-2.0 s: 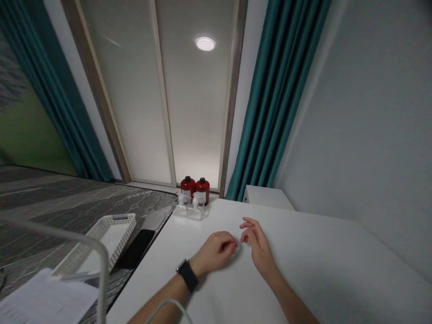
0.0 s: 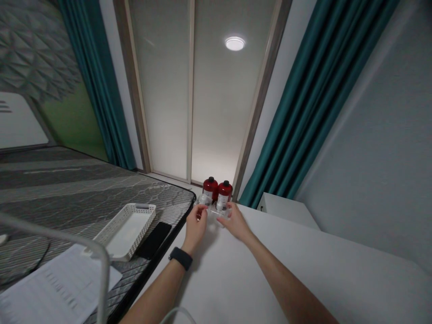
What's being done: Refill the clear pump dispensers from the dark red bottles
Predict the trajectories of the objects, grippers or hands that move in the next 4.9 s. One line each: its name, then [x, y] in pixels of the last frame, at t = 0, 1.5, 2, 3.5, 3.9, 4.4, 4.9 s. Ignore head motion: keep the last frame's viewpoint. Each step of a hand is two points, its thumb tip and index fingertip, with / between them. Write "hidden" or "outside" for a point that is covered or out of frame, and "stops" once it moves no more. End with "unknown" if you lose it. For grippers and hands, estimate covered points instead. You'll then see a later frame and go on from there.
clear square dispenser bottle: [222, 214] [261, 261] [282, 274] [279, 268] stops
white pump head with tube: [221, 204] [263, 246] [284, 256] [284, 255] [285, 258] stops
left hand: [205, 210]/[208, 209] [257, 273]/[257, 240] [270, 281]/[271, 246] [271, 281]/[272, 252] [271, 282]/[270, 253] [272, 285]/[272, 253] [273, 286]/[272, 254]
right hand: [218, 218]/[224, 204] [264, 269]/[263, 235] [284, 259]/[278, 245] [275, 272]/[279, 238] [282, 274]/[281, 240] [282, 274]/[281, 242] [282, 274]/[278, 245]

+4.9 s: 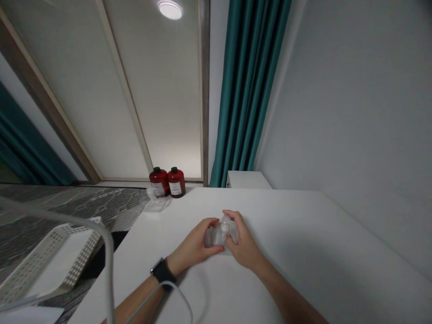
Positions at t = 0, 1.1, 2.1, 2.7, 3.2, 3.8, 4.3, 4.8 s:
clear square dispenser bottle: [219, 237] [225, 237] [224, 237] [201, 231] [171, 205] [165, 206] [170, 210] [203, 224]
white pump head with tube: [225, 224] [251, 208] [248, 229] [241, 225] hidden hidden hidden hidden
dark red bottle: [176, 184] [176, 184] [176, 184] [176, 184] [176, 184] [178, 182] [204, 202] [235, 232]
black bottle cap: [174, 169] [174, 169] [174, 169] [174, 169] [174, 169] [177, 173] [204, 190] [235, 216]
left hand: [222, 249]/[220, 223] [220, 247]/[219, 223] [219, 246]/[220, 222] [198, 242]/[199, 221] [171, 207]/[161, 194] [168, 209]/[158, 197] [173, 213]/[167, 197] [201, 229]/[201, 208]
right hand: [227, 237]/[222, 214] [249, 205]/[252, 194] [245, 217]/[243, 207] [232, 221]/[227, 217] [191, 185]/[191, 183] [170, 182]/[179, 171] [198, 200]/[206, 184] [231, 234]/[239, 208]

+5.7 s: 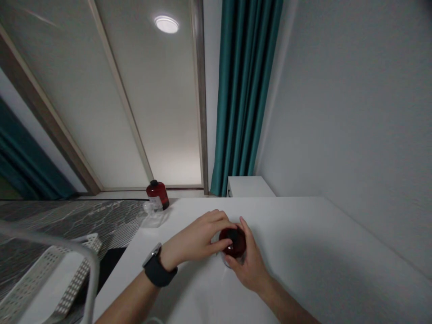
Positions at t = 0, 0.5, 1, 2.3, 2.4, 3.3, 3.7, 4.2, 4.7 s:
black bottle cap: [234, 236] [233, 233] [234, 231] [233, 231] [234, 231] [196, 222] [180, 232] stops
left hand: [233, 241]/[243, 232] [239, 240]/[236, 236] [235, 237]/[245, 228] [229, 236]/[243, 231] [230, 238]/[244, 230] [200, 225]/[194, 225] [183, 235]/[184, 231] [186, 236]/[188, 219] [206, 251]/[205, 229]
right hand: [224, 254]/[239, 220] [225, 253]/[240, 219] [229, 247]/[241, 217] [227, 250]/[239, 217] [226, 250]/[239, 218] [228, 248]/[235, 219] [228, 248]/[235, 220] [235, 244]/[240, 224] [244, 237]/[245, 217]

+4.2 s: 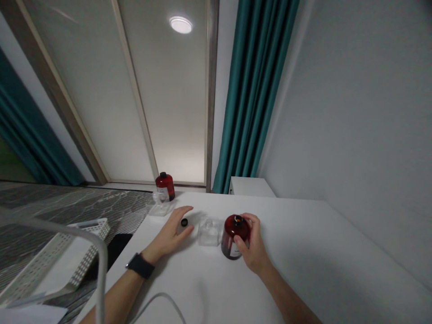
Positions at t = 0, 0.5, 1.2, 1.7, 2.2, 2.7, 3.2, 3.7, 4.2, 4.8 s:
clear square dispenser bottle: [210, 232] [210, 232] [210, 233] [212, 239] [212, 247] [215, 256] stops
dark red bottle: [236, 236] [235, 232] [234, 231] [239, 238] [234, 248] [242, 257] [241, 256] [239, 254] stops
left hand: [191, 225]/[194, 209] [209, 240]/[209, 220] [216, 245]/[209, 214] [222, 251]/[214, 221] [216, 264]/[217, 228] [220, 277]/[223, 240] [221, 278]/[222, 244] [219, 278]/[222, 244] [218, 279]/[221, 245] [216, 280]/[217, 235]
right hand: [236, 234]/[242, 216] [246, 228]/[247, 212] [225, 233]/[238, 211] [229, 240]/[243, 216] [232, 260]/[227, 228] [245, 273]/[229, 243] [245, 273]/[226, 245] [243, 269]/[223, 242] [244, 269]/[220, 244] [242, 272]/[218, 244]

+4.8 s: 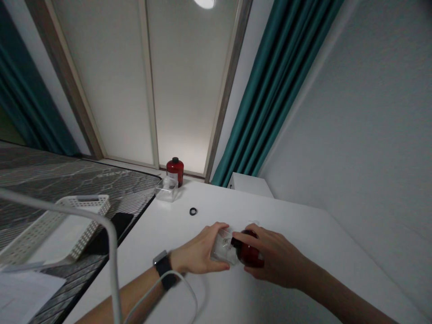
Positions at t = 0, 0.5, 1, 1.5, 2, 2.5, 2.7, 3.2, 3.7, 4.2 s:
left hand: [226, 271]/[230, 229] [226, 272]/[227, 236] [228, 270]/[229, 236] [228, 271]/[227, 237] [228, 271]/[228, 237] [228, 271]/[227, 237] [228, 271]/[228, 237] [228, 272]/[228, 237] [228, 272]/[230, 236] [229, 273]/[236, 235]

